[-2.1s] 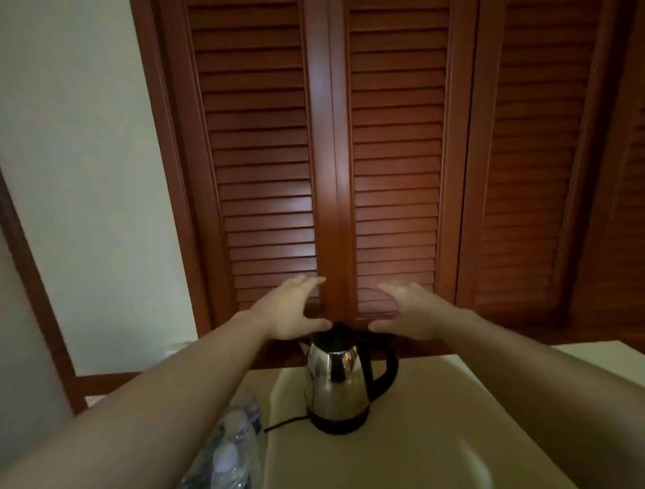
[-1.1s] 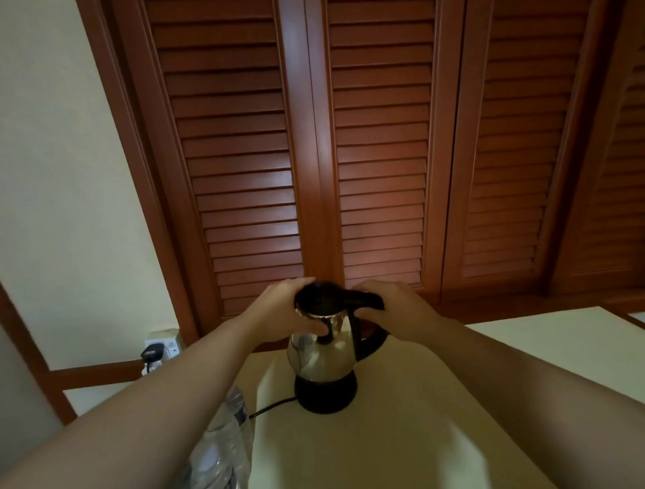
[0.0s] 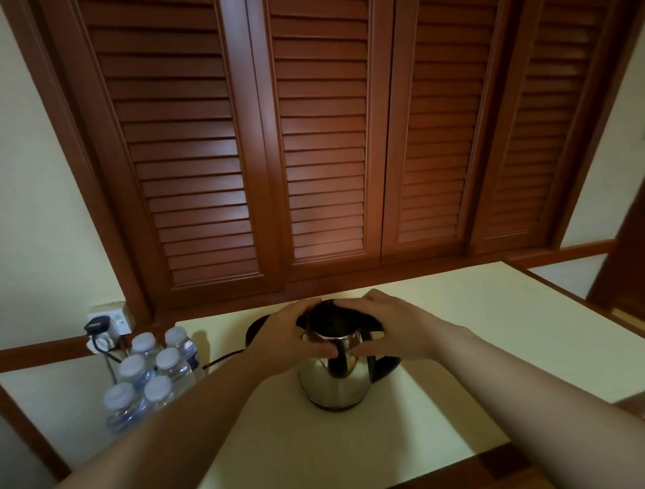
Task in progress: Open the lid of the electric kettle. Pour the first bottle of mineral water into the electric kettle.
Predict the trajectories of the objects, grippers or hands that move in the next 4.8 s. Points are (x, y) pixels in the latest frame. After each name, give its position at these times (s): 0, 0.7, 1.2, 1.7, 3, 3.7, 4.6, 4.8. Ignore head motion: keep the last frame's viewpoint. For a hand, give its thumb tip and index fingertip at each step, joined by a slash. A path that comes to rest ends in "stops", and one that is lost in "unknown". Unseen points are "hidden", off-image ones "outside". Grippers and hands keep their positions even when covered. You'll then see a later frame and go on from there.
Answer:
stainless steel electric kettle: (335, 363) (342, 358) (353, 344) stops
small plastic water bottle: (127, 415) (127, 415) (127, 415) (127, 415) (127, 415) (130, 442) (293, 402) (301, 405)
white bottle cap: (119, 395) (119, 395) (119, 395) (119, 395) (119, 395) (109, 413) (286, 378) (289, 376)
left hand: (335, 351)/(327, 302) (344, 350)/(336, 309) (356, 336)/(343, 299) (325, 382)/(314, 360) (157, 480)/(120, 469) (147, 469)/(121, 459) (305, 430)/(285, 401) (312, 428)/(292, 395)
right hand: (356, 347)/(336, 298) (359, 344)/(356, 284) (393, 345)/(412, 278) (387, 373)/(400, 343) (302, 435)/(294, 398) (308, 439)/(304, 404) (282, 376)/(290, 365) (274, 388)/(300, 373)

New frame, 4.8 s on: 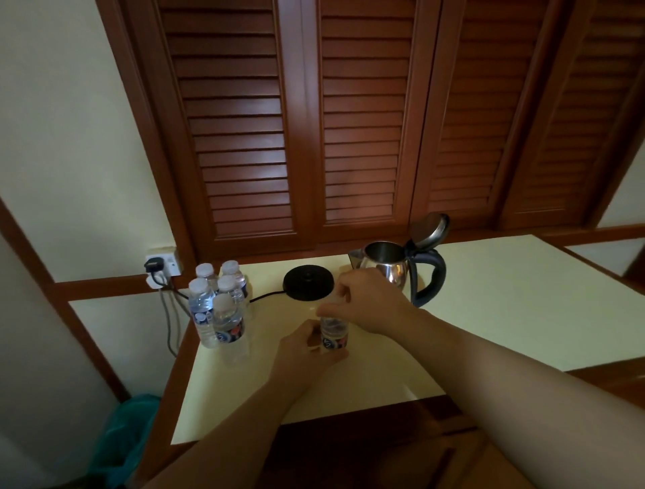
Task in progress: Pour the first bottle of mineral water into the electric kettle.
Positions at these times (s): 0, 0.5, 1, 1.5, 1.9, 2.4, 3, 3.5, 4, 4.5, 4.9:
small plastic water bottle: (335, 334) (336, 329) (336, 327) (335, 325) (334, 307) (339, 253) (343, 238) (341, 231) (341, 231) (340, 230) (341, 225)
white bottle cap: (332, 299) (338, 295) (340, 288) (388, 337) hidden hidden hidden hidden hidden hidden hidden
left hand: (345, 349)/(328, 325) (344, 350)/(332, 326) (346, 349)/(334, 325) (349, 344)/(334, 317) (348, 322)/(334, 302) (351, 264)/(340, 251) (347, 254)/(348, 229) (341, 240)/(347, 218) (344, 246)/(350, 217) (344, 244)/(354, 211) (345, 238)/(355, 206)
right hand: (318, 309)/(339, 301) (331, 304)/(329, 289) (337, 289)/(329, 280) (385, 341)/(382, 337) (402, 335)/(407, 334) (403, 348)/(414, 314) stops

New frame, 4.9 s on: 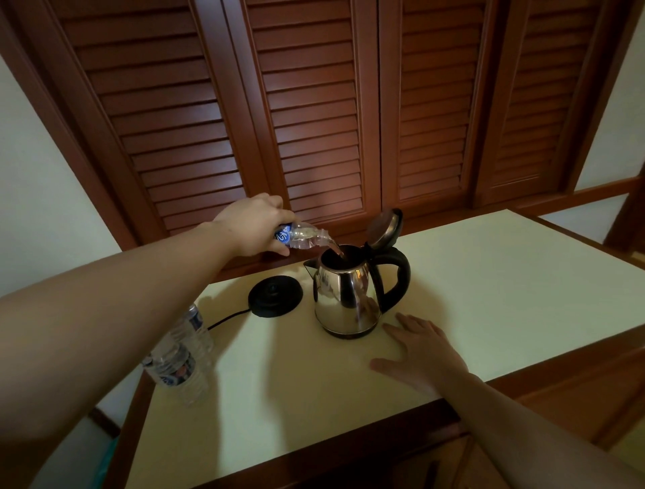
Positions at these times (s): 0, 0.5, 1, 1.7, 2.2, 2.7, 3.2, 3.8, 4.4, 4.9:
small plastic water bottle: (290, 235) (296, 227) (301, 227) (301, 232) (278, 309) (277, 359) (291, 366) (306, 367) (425, 326) (476, 295)
white bottle cap: hidden hidden hidden hidden hidden hidden (320, 358) (340, 360) (474, 312) (517, 275)
left hand: (293, 250)/(302, 213) (299, 244)/(313, 205) (305, 237)/(323, 202) (307, 248)/(310, 214) (292, 322)/(285, 289) (290, 371)/(285, 332) (306, 379)/(303, 337) (322, 382)/(317, 339) (442, 342)/(427, 308) (488, 312)/(474, 278)
right hand: (373, 361)/(384, 319) (373, 360)/(384, 319) (373, 360)/(384, 319) (373, 361)/(383, 320) (359, 366)/(366, 335) (345, 358)/(351, 350) (331, 361)/(331, 342) (348, 362)/(344, 345) (457, 314)/(456, 312) (493, 273)/(503, 286)

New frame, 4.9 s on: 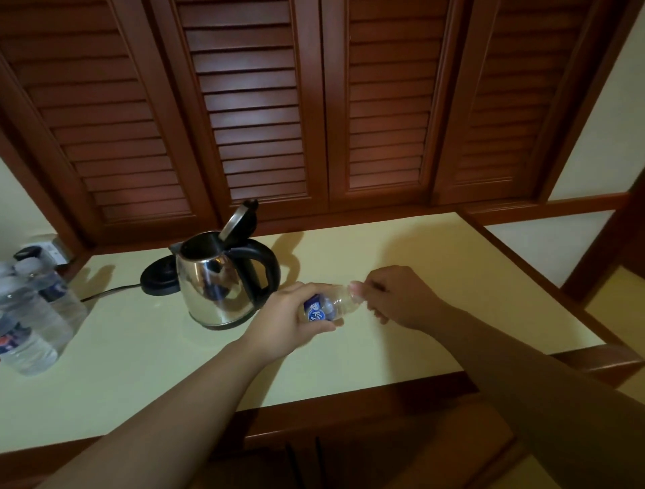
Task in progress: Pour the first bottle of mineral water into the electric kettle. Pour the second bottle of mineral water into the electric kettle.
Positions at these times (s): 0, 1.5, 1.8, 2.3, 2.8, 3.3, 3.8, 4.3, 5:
small plastic water bottle: (321, 305) (349, 232) stops
small plastic water bottle: (17, 343) (17, 343) (17, 343) (17, 343) (17, 343) (14, 339) (148, 322) (165, 328) (167, 326)
white bottle cap: (356, 291) (349, 205) stops
white bottle cap: outside outside outside outside outside outside (125, 297) (120, 306) (116, 302)
left hand: (334, 325)/(334, 287) (364, 253)/(336, 236) (341, 296)/(334, 277) (257, 359)/(261, 335) (80, 386)/(87, 363) (35, 358)/(3, 335) (143, 350)/(132, 323) (165, 354)/(151, 330) (161, 353)/(157, 327)
right hand: (352, 284)/(365, 299) (378, 291)/(388, 265) (376, 291)/(386, 267) (280, 348)/(283, 329) (132, 371)/(150, 335) (138, 372)/(155, 338) (135, 335)/(163, 305) (105, 306)/(141, 301) (116, 308)/(123, 307)

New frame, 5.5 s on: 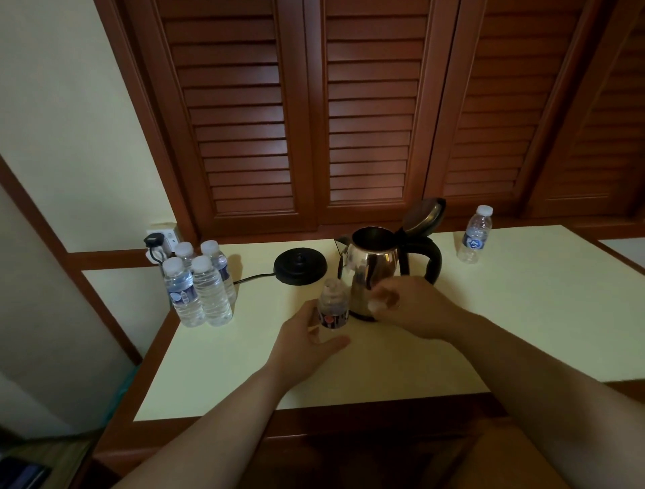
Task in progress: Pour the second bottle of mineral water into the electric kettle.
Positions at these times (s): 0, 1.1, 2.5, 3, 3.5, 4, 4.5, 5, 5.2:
small plastic water bottle: (334, 310) (332, 228) (324, 209) (326, 200) (340, 196) (346, 196) (328, 216) (309, 314) (316, 321)
left hand: (346, 337)/(331, 306) (343, 247)/(338, 215) (324, 222)/(337, 186) (325, 216)/(339, 180) (335, 212)/(355, 181) (340, 208)/(366, 179) (335, 234)/(330, 205) (315, 331)/(311, 297) (322, 338)/(322, 304)
right hand: (371, 306)/(370, 299) (394, 349)/(408, 305) (395, 349)/(407, 307) (395, 348)/(407, 307) (396, 349)/(407, 307) (396, 348)/(407, 307) (396, 348)/(406, 308) (373, 350)/(378, 332) (369, 336)/(373, 329)

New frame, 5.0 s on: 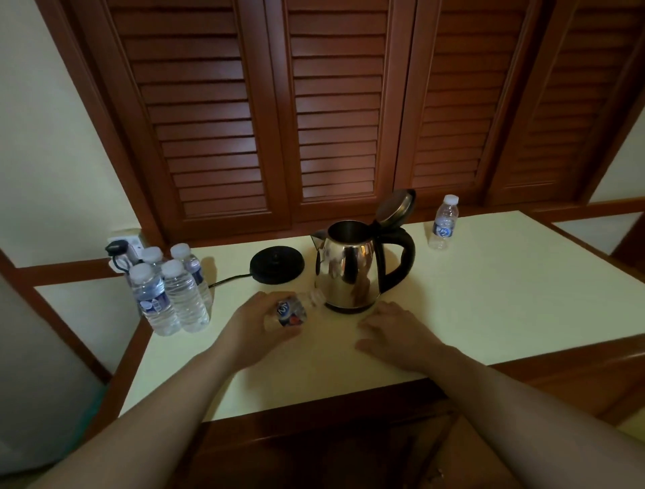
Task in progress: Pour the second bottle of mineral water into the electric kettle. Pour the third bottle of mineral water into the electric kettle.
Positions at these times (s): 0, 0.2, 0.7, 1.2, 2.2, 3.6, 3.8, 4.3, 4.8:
small plastic water bottle: (290, 312) (298, 318) (316, 318) (354, 310) (460, 273) (427, 226) stops
white bottle cap: hidden hidden (348, 308) (390, 301) (490, 255) (431, 202) stops
left hand: (297, 328)/(291, 295) (305, 334)/(303, 300) (322, 334)/(324, 300) (362, 328)/(364, 290) (473, 290)/(462, 261) (448, 262)/(416, 242) (448, 294)/(437, 272) (360, 350)/(357, 331) (216, 367)/(208, 347)
right hand: (356, 341)/(359, 323) (351, 328)/(354, 321) (351, 314)/(349, 299) (387, 295)/(393, 310) (486, 269)/(477, 262) (472, 282)/(466, 259) (471, 282)/(467, 259) (384, 334)/(376, 313) (271, 356)/(273, 320)

